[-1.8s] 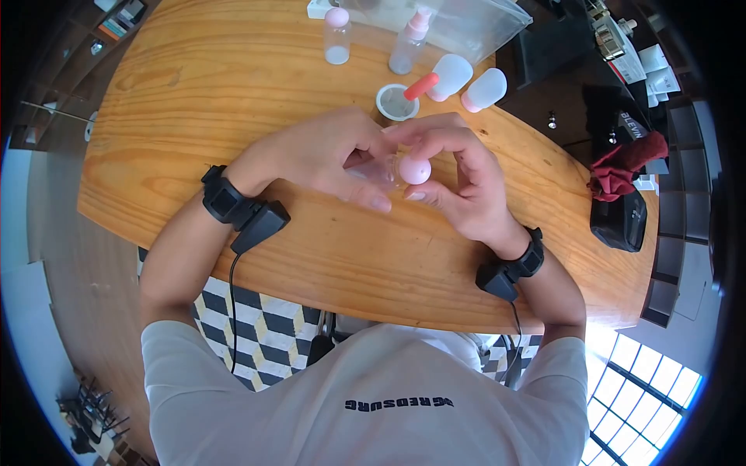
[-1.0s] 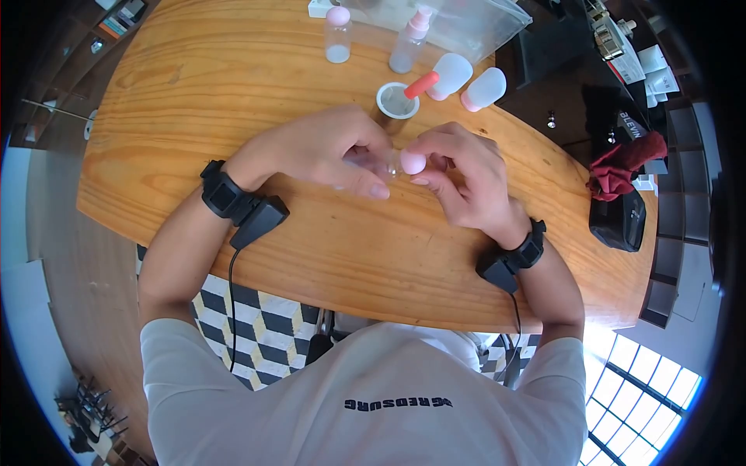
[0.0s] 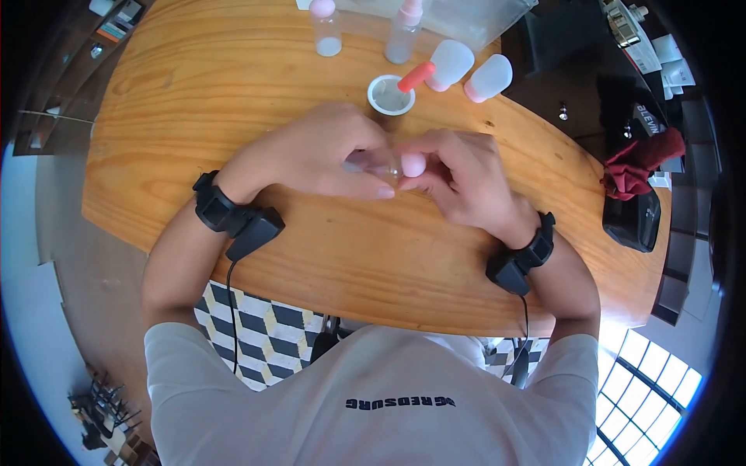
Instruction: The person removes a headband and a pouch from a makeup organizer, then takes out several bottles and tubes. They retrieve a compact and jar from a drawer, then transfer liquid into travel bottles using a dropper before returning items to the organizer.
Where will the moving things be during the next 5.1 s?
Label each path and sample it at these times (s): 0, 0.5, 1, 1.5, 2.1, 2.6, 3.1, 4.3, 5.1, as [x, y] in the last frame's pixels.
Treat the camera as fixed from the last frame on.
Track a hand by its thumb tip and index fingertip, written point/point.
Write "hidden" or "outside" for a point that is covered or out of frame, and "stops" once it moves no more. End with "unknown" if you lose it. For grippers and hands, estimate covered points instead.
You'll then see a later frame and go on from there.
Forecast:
small clear travel bottle: [373, 164] [374, 160] [375, 160] [376, 158] [315, 40] [342, 57] [360, 39] [376, 37] [371, 66]
round pink bottle cap: [413, 163] [413, 160] [413, 163] [414, 154] [313, 17] [345, 36] [374, 13] [398, 8] [405, 55]
left hand: [382, 199]/[362, 173] [386, 197]/[355, 171] [379, 193]/[357, 170] [381, 188]/[363, 168] [354, 53]/[342, 33] [366, 73]/[335, 42] [350, 68]/[331, 66] [352, 63]/[344, 58] [358, 82]/[366, 50]
right hand: [394, 209]/[409, 153] [399, 181]/[415, 150] [407, 173]/[414, 156] [419, 159]/[412, 144] [419, 156]/[424, 128] [424, 150]/[424, 125] [415, 150]/[417, 138] [408, 152]/[411, 146] [406, 154]/[409, 148]

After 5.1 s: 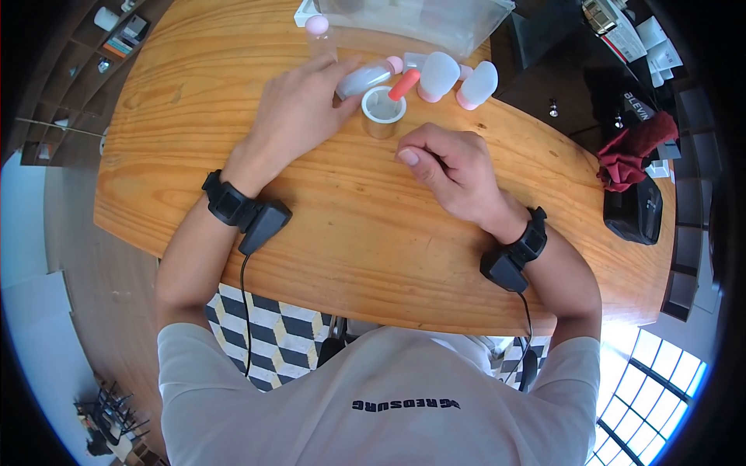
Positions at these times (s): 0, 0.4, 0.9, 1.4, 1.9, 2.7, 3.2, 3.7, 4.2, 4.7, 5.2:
small clear travel bottle: [365, 78] [356, 62] [354, 71] [359, 63] stops
round pink bottle cap: [394, 65] [376, 34] [354, 50] [359, 41] stops
small clear travel bottle: [321, 44] [321, 44] [321, 44] [321, 44] [321, 44] [321, 44] [321, 44] [321, 44] [316, 57] [350, 209] [403, 191]
round pink bottle cap: [317, 24] [317, 24] [317, 24] [317, 24] [317, 24] [317, 24] [317, 24] [317, 24] [317, 34] [386, 198] [436, 168]
clear spray bottle with pink nozzle: [415, 63] [415, 63] [415, 63] [415, 63] [415, 63] [419, 64] [432, 46] [389, 46] stops
left hand: [353, 93]/[359, 63] [354, 86]/[340, 69] [358, 93]/[340, 70] [353, 91]/[337, 90] [353, 92]/[340, 93] [354, 91]/[342, 98] [355, 93]/[343, 98] [319, 60]/[312, 58] [325, 61]/[313, 34] [346, 230]/[351, 205] [420, 217]/[411, 182]
right hand: [398, 157]/[401, 151] [398, 157]/[402, 154] [414, 146]/[418, 145] [489, 55]/[482, 48] [480, 57]/[478, 51] [471, 77]/[467, 68] [445, 24]/[435, 11] [406, 25]/[393, 5] [430, 27]/[426, 14] [415, 210]/[429, 208] [412, 171]/[433, 179]

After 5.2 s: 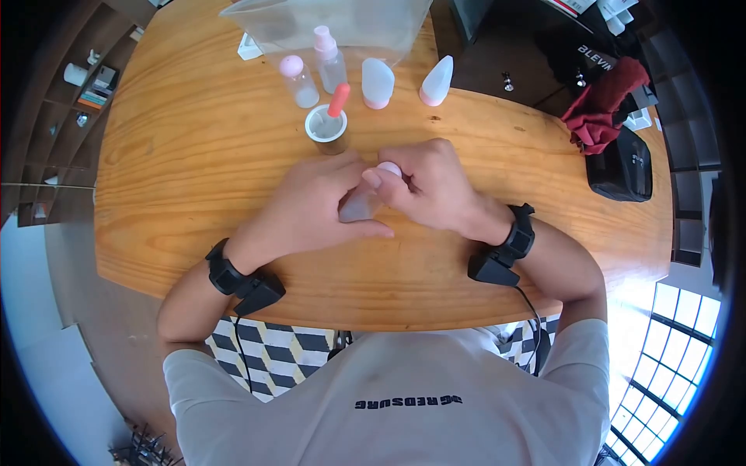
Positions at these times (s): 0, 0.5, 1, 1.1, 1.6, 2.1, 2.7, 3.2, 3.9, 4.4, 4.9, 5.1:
small clear travel bottle: [361, 202] [359, 204] [348, 203] [347, 199] [341, 202] [332, 221] [276, 162] [274, 138] [280, 143] [285, 148] stops
round pink bottle cap: [388, 172] [389, 175] [376, 175] [377, 177] [378, 176] [375, 153] stops
dropper with red bulb: [338, 103] [338, 103] [338, 103] [338, 103] [338, 103] [338, 103] [344, 101] [374, 112] [384, 108] [364, 118] [373, 102] [351, 113]
left hand: [381, 224]/[367, 191] [380, 233]/[361, 213] [362, 228]/[359, 212] [362, 226]/[357, 211] [357, 226]/[352, 218] [325, 269]/[346, 236] [272, 206]/[286, 183] [278, 176]/[281, 154] [289, 174]/[283, 151] [291, 180]/[289, 156] stops
right hand: [362, 182]/[389, 183] [366, 188]/[397, 186] [378, 191]/[369, 173] [379, 192]/[366, 172] [376, 189]/[360, 175] [382, 159]/[369, 145] [338, 113]/[338, 88] [376, 123]/[377, 104] [389, 113]/[395, 99] [371, 123]/[373, 107] [382, 108]/[382, 81] [369, 117]/[374, 85]

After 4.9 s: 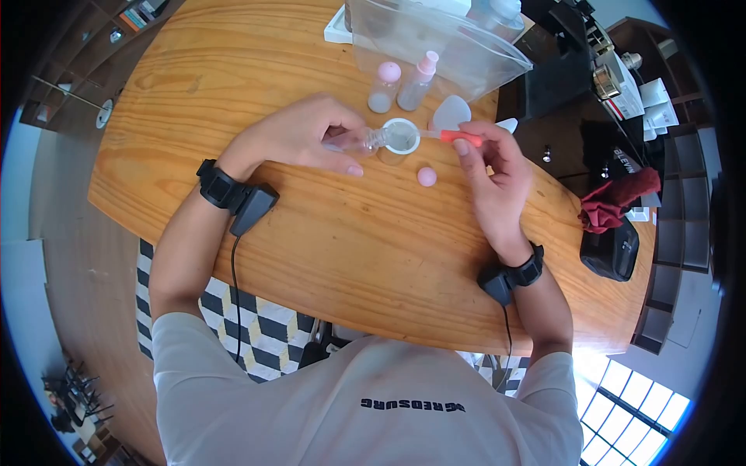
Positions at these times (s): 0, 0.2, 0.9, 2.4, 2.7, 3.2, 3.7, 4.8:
small clear travel bottle: [354, 141] [356, 144] [376, 198] [379, 209] [375, 211] [382, 245] [383, 221] [350, 87]
round pink bottle cap: [427, 176] [427, 176] [444, 192] [413, 206] [410, 211] [417, 255] [426, 218] [356, 68]
dropper with red bulb: [451, 136] [429, 137] [423, 139] stops
left hand: [353, 177]/[353, 151] [352, 180]/[354, 154] [365, 240]/[376, 213] [383, 234]/[360, 215] [381, 236]/[365, 223] [384, 269]/[378, 252] [391, 253]/[375, 230] [367, 108]/[362, 74]
right hand: [457, 144]/[465, 122] [444, 147]/[458, 122] [431, 203]/[443, 181] [402, 222]/[416, 198] [399, 231]/[413, 204] [407, 240]/[422, 223] [408, 238]/[419, 229] [412, 84]/[411, 68]

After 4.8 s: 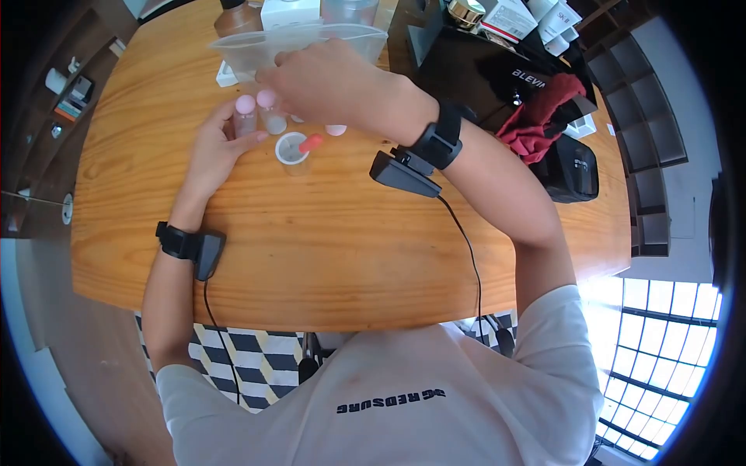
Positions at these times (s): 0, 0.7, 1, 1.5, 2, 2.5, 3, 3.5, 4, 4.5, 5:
small clear travel bottle: [272, 115] [272, 115] [278, 115] [277, 116] [246, 63] [302, 10] [313, 12] [311, 14] [278, 40] [275, 69] [274, 93]
small clear travel bottle: [245, 122] [251, 119] [251, 117] [245, 118] [199, 68] [256, 16] [268, 14] [267, 16] [243, 37] [246, 72] [249, 97]
round pink bottle cap: [245, 104] [252, 105] [249, 102] [249, 102] hidden hidden hidden hidden hidden hidden [258, 65]
clear spray bottle with pink nozzle: hidden hidden hidden [303, 107] [280, 55] hidden hidden hidden hidden hidden [305, 80]
translucent zip pouch: [298, 47] [298, 47] [298, 47] [298, 47] [298, 47] [291, 65] [296, 68] [298, 64] [298, 68] [276, 86] [288, 82]
left hand: [264, 134]/[253, 106] [280, 125]/[274, 106] [280, 117]/[273, 104] [282, 118]/[276, 100] [205, 88]/[198, 62] [251, 57]/[246, 43] [251, 58]/[255, 38] [261, 61]/[260, 46] [263, 71]/[258, 57] [247, 63]/[250, 43] [240, 119]/[236, 109]
right hand: [284, 100]/[281, 86] [268, 112]/[258, 96] [273, 107]/[252, 94] [262, 98]/[246, 96] [255, 17]/outside outside outside outside outside [272, 29]/[269, 21] [270, 62]/[271, 53]

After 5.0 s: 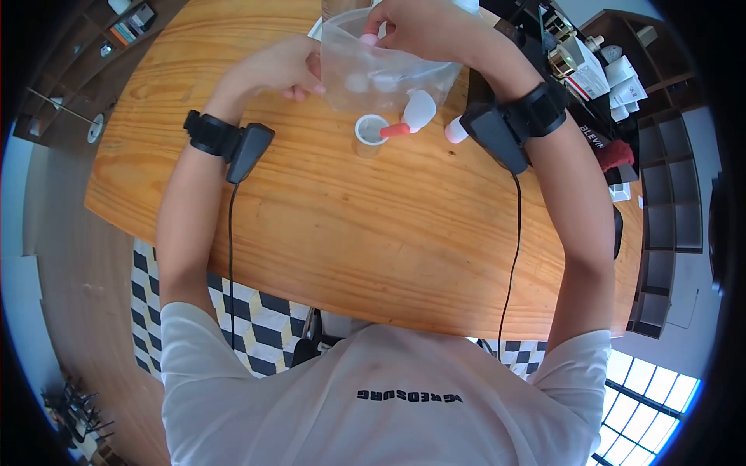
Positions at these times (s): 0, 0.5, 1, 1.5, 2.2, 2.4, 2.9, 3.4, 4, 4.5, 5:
round pink bottle cap: [368, 41] [356, 46] [359, 53] [359, 53] [359, 53] [359, 53] [359, 53] [359, 53] [359, 53] hidden hidden
white squeeze tube with pink cap: [418, 111] [418, 111] [418, 111] [418, 111] [418, 111] [418, 111] [421, 116] [423, 116] [424, 119] [499, 48] [461, 45]
white squeeze tube with pink cap: [457, 129] [457, 129] [457, 129] [457, 129] [457, 129] [457, 129] [464, 130] [470, 131] [453, 134] [534, 79] [497, 70]
translucent zip pouch: [388, 68] [398, 69] [402, 68] [400, 70] [408, 60] [405, 62] [412, 62] [420, 63] [420, 63] [445, 75] [448, 82]
left hand: [325, 86]/[321, 76] [360, 84]/[364, 60] [360, 91]/[368, 65] [359, 88]/[362, 66] [359, 92]/[366, 63] [359, 93]/[368, 62] [357, 93]/[365, 62] [326, 76]/[339, 42] [400, 34]/[399, 2] [418, 52]/[414, 46] [416, 61]/[412, 59]
right hand: [381, 43]/[381, 35] [372, 43]/[374, 39] [402, 57]/[396, 52] [385, 52]/[388, 45] [449, 17]/[451, 7] [436, 100]/[447, 92] [429, 119]/[429, 97] [467, 135]/[435, 88] [438, 128]/[426, 100] [529, 62]/[525, 35] [482, 43]/[472, 22]

